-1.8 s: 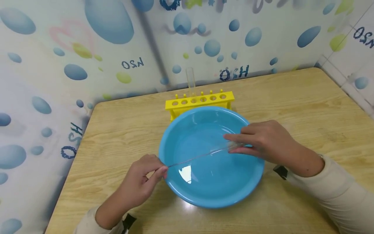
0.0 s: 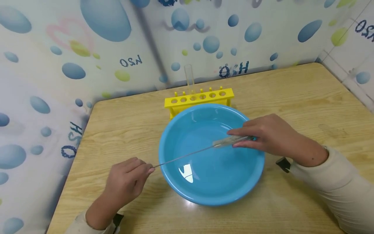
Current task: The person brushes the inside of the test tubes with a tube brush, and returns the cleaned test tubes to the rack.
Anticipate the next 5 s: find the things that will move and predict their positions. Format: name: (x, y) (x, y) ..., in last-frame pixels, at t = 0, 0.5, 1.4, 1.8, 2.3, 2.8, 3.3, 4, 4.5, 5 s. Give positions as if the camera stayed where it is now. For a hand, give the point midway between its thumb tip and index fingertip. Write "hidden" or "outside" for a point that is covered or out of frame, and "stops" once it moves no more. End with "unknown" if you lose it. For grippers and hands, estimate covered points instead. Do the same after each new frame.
clear glass test tube: (249, 136) (248, 137) (250, 135) (252, 135) (250, 134) (254, 135) (258, 132) (260, 131) (261, 132) (259, 135)
wire-handled tube brush: (197, 152) (194, 153) (182, 154) (184, 153) (180, 152) (179, 154) (177, 154) (175, 156) (176, 155) (178, 152)
left hand: (150, 170) (146, 170) (138, 172) (140, 170) (133, 169) (133, 168) (133, 169) (129, 171) (133, 164) (134, 163)
right hand: (228, 142) (229, 143) (230, 141) (231, 141) (230, 138) (235, 141) (238, 138) (241, 138) (240, 140) (239, 142)

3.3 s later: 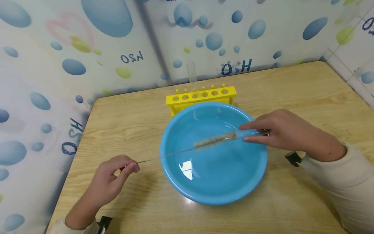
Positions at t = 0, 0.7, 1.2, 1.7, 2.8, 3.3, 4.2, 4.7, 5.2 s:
wire-handled tube brush: (178, 153) (176, 155) (177, 153) (179, 151) (190, 146) (197, 139) (205, 138) (208, 143) (209, 141)
left hand: (134, 167) (130, 169) (134, 163) (134, 162) (143, 158) (150, 145) (162, 145) (165, 150) (165, 149)

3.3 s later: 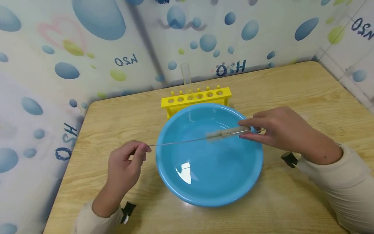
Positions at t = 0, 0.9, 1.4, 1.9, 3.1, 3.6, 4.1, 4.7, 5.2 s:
clear glass test tube: (259, 129) (255, 129) (255, 134) (254, 133) (252, 142) (252, 142) (249, 144) (247, 147) (245, 150)
wire-handled tube brush: (192, 140) (200, 140) (204, 144) (205, 143) (217, 148) (229, 149) (226, 150) (227, 153) (227, 156)
left hand: (145, 148) (158, 148) (161, 153) (160, 152) (174, 159) (180, 165) (178, 165) (179, 170) (177, 174)
right hand: (239, 135) (234, 135) (233, 141) (231, 139) (224, 146) (225, 150) (220, 148) (218, 155) (217, 156)

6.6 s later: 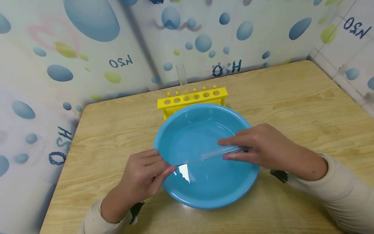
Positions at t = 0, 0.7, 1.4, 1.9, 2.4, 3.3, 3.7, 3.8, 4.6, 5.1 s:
clear glass test tube: (239, 148) (238, 145) (239, 147) (238, 148) (240, 142) (241, 142) (240, 139) (241, 140) (247, 136) (246, 138)
wire-handled tube brush: (216, 154) (211, 153) (215, 152) (214, 154) (211, 149) (204, 150) (200, 148) (200, 148) (197, 146) (193, 150)
left hand: (170, 172) (164, 172) (173, 158) (169, 164) (163, 168) (157, 169) (152, 167) (153, 165) (147, 164) (140, 165)
right hand: (218, 152) (220, 149) (220, 151) (221, 152) (221, 146) (223, 146) (223, 144) (223, 145) (228, 141) (228, 144)

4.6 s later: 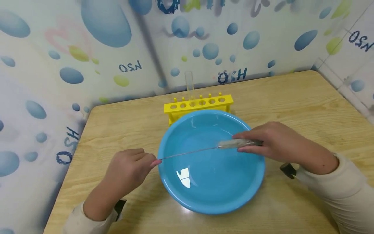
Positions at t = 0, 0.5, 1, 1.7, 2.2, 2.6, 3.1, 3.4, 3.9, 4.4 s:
wire-handled tube brush: (203, 150) (199, 154) (191, 153) (186, 152) (190, 155) (190, 153) (193, 152) (200, 157) (204, 151) (210, 155)
left hand: (153, 166) (147, 167) (142, 173) (137, 168) (141, 168) (140, 171) (147, 174) (150, 172) (158, 178) (164, 172)
right hand: (234, 147) (233, 150) (235, 145) (237, 147) (241, 153) (240, 150) (237, 148) (236, 153) (237, 143) (234, 153)

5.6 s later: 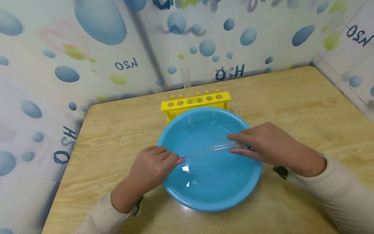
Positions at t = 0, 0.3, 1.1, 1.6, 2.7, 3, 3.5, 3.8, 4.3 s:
clear glass test tube: (247, 142) (245, 141) (246, 136) (244, 135) (243, 138) (244, 140) (244, 136) (243, 136) (243, 141)
wire-handled tube brush: (221, 147) (223, 147) (223, 140) (225, 139) (225, 142) (226, 144) (224, 140) (221, 140) (217, 146)
left hand: (177, 164) (178, 163) (178, 155) (179, 157) (179, 156) (179, 155) (176, 156) (174, 157) (174, 155)
right hand: (226, 147) (226, 147) (226, 142) (223, 138) (220, 140) (219, 143) (222, 139) (222, 139) (226, 145)

